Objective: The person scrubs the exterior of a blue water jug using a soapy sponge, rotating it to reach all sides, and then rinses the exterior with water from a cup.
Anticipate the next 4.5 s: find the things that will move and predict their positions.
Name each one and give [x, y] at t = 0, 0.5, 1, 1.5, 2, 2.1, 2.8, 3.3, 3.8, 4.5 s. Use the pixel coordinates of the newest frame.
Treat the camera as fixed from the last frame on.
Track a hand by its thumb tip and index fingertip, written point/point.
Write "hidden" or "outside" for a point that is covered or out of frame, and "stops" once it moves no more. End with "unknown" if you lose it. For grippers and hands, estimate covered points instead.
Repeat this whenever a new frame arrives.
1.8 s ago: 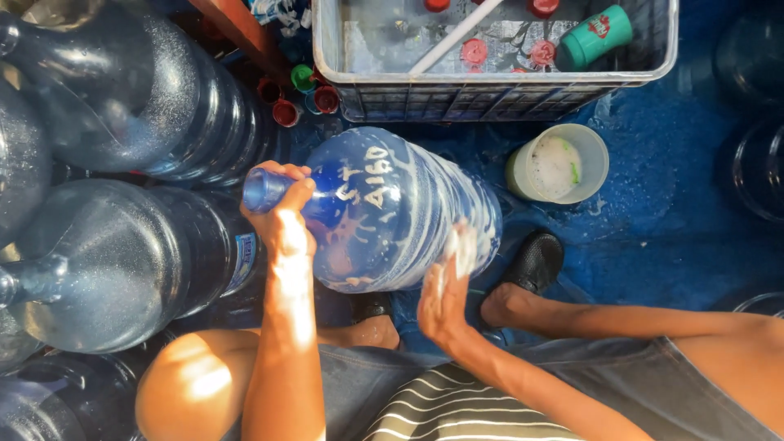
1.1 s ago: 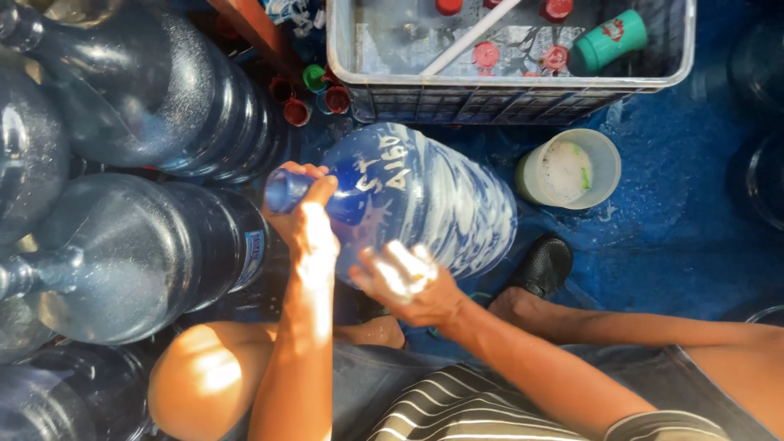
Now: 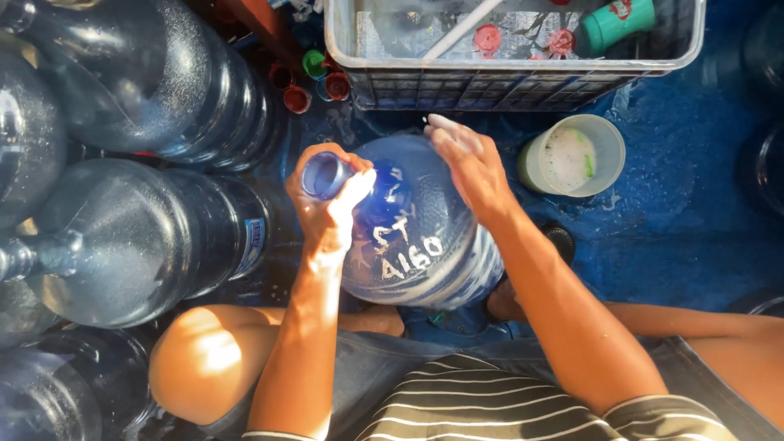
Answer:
blue water jug: [407, 223] [412, 193] [392, 209] [425, 224] [411, 207] [415, 209] [427, 218] [414, 206] [416, 201] [426, 222]
soapy yellow sponge: [443, 132] [433, 164] [456, 225] [400, 134] [464, 197] [469, 168] [459, 148] [515, 209] [511, 207] [435, 157]
left hand: [376, 172]/[353, 164] [377, 180]/[357, 174] [374, 151]/[346, 149] [417, 184]/[409, 167] [342, 169]/[323, 155] [347, 183]/[324, 165] [354, 213]/[334, 184] [336, 186]/[310, 164] [320, 192]/[293, 171] [396, 194]/[376, 183]
right hand: [445, 140]/[430, 137] [404, 196]/[394, 159] [421, 253]/[430, 213] [386, 145]/[375, 145] [444, 240]/[455, 182] [465, 173]/[456, 156] [457, 146]/[434, 152] [511, 205]/[501, 186] [497, 207]/[504, 185] [415, 196]/[407, 176]

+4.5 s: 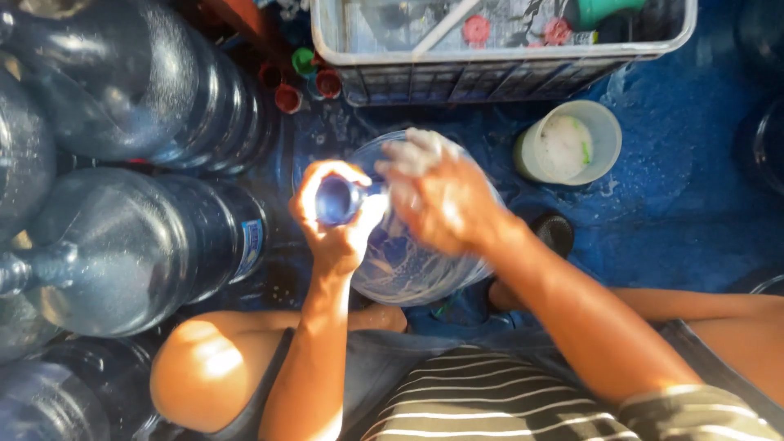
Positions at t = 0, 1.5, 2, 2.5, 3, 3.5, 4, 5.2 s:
blue water jug: [410, 220] [400, 203] [409, 215] [388, 194] [408, 229] [418, 196] [399, 221] [380, 228]
soapy yellow sponge: [416, 153] [473, 212] [455, 151] [473, 230] [425, 148] [430, 199] [422, 139] [466, 195]
left hand: [378, 194]/[357, 183] [313, 197]/[275, 175] [332, 209]/[300, 180] [271, 179]/[249, 182] [338, 219]/[312, 194] [393, 200]/[347, 178] [319, 193]/[295, 181] [290, 187]/[259, 170]
right hand: [398, 195]/[389, 173] [455, 227]/[458, 192] [435, 146]/[431, 150] [454, 237]/[473, 207] [415, 150]/[417, 151] [395, 231]/[390, 186] [412, 123]/[394, 124] [460, 197]/[448, 183]

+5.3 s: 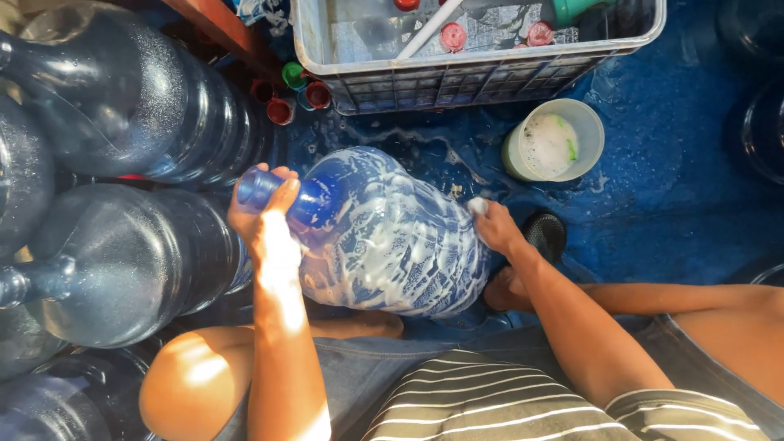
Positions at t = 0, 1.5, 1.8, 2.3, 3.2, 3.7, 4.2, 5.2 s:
blue water jug: [382, 235] [354, 227] [378, 204] [383, 176] [379, 184] [401, 178] [427, 185] [392, 155]
soapy yellow sponge: [479, 207] hidden [545, 117] [493, 130] [440, 189] [498, 160] [559, 130] [566, 106]
left hand: [298, 183]/[269, 171] [276, 155]/[258, 155] [312, 192]/[281, 171] [306, 153]/[276, 152] [309, 172]/[279, 164] [211, 193]/[210, 182] [325, 201]/[326, 205] [380, 171]/[358, 101]
right hand: [472, 213]/[467, 207] [658, 199]/[671, 206] [532, 136]/[547, 112] [491, 131]/[500, 120] [430, 203]/[425, 174] [534, 135]/[529, 129] [533, 135]/[533, 98] [553, 113]/[558, 113]

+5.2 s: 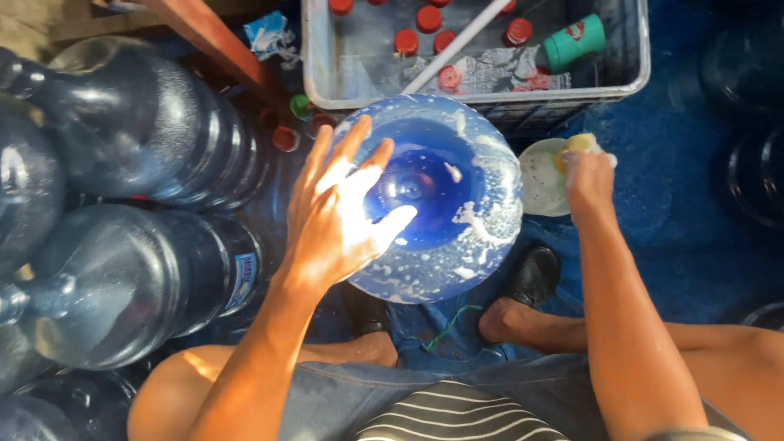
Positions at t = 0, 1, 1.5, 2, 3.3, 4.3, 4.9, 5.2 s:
blue water jug: [419, 198] [414, 199] [426, 206] [424, 197] [402, 208] [416, 197] [412, 199] [419, 203]
soapy yellow sponge: [581, 149] [489, 239] [497, 234] [529, 207] hidden [545, 189] stops
small scrub brush: hidden hidden hidden hidden hidden [482, 245] [488, 238] [492, 232]
left hand: [407, 214]/[388, 145] [415, 214]/[412, 155] [419, 226]/[428, 182] [416, 213]/[429, 185] [377, 235]/[399, 156] [439, 211]/[409, 133] [428, 212]/[408, 136] [436, 211]/[417, 140]
right hand: [568, 156]/[571, 156] [451, 290]/[445, 248] [469, 274]/[461, 255] [521, 237]/[524, 204] [534, 206]/[533, 176] [501, 247]/[467, 218] [505, 252]/[493, 217] [517, 251]/[466, 215]

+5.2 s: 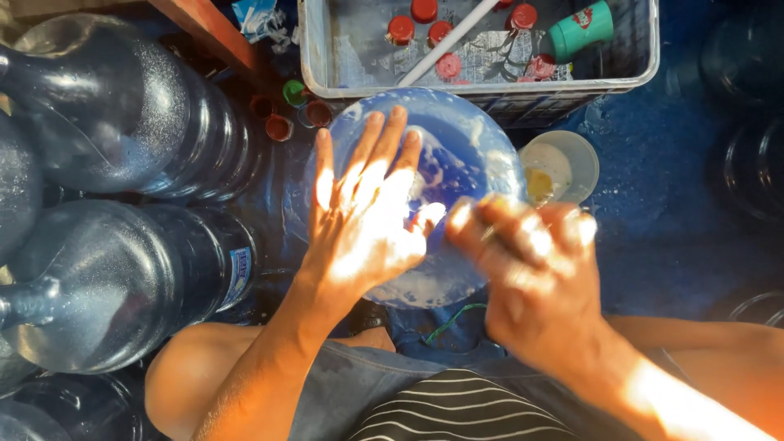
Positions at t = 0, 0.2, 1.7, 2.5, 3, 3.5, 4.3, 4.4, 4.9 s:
blue water jug: [416, 198] [424, 204] [395, 211] [391, 199] [394, 212] [401, 213] [378, 192] [376, 193] [391, 209]
small scrub brush: [492, 229] [524, 184] [515, 216] [495, 234] [478, 217] [514, 156] [460, 257] [479, 235] [485, 188]
left hand: [433, 207]/[414, 133] [429, 210]/[424, 137] [421, 233]/[419, 158] [430, 212]/[427, 161] [427, 231]/[445, 190] [431, 231]/[446, 196] [396, 212]/[426, 182] [393, 211]/[426, 181] [420, 241]/[438, 178]
right hand: [518, 248]/[466, 212] [533, 212]/[486, 188] [513, 255]/[521, 229] [493, 257]/[505, 236] [519, 237]/[473, 213] [513, 189]/[483, 170] [465, 272]/[478, 253] [474, 257]/[485, 237] [521, 218]/[477, 199]

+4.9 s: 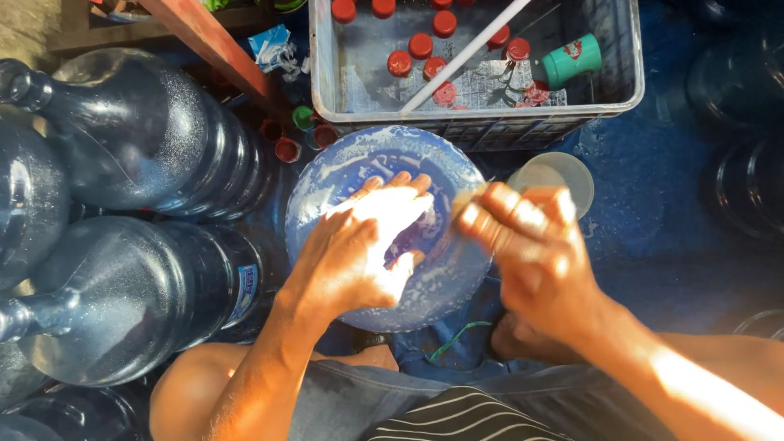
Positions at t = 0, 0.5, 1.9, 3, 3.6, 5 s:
blue water jug: [388, 228] [389, 235] [385, 234] [387, 238] [383, 226] [363, 227]
small scrub brush: [475, 208] [475, 206] [447, 267] [493, 201] [497, 218] [467, 271]
left hand: [416, 258]/[431, 199] [418, 265]/[430, 207] [419, 258]/[434, 215] [423, 266]/[436, 224] [423, 244]/[435, 216] [396, 252]/[412, 221]
right hand: [510, 236]/[468, 218] [510, 243]/[469, 222] [492, 267]/[445, 250] [514, 231]/[498, 204] [494, 252]/[506, 219] [468, 286]/[482, 262]

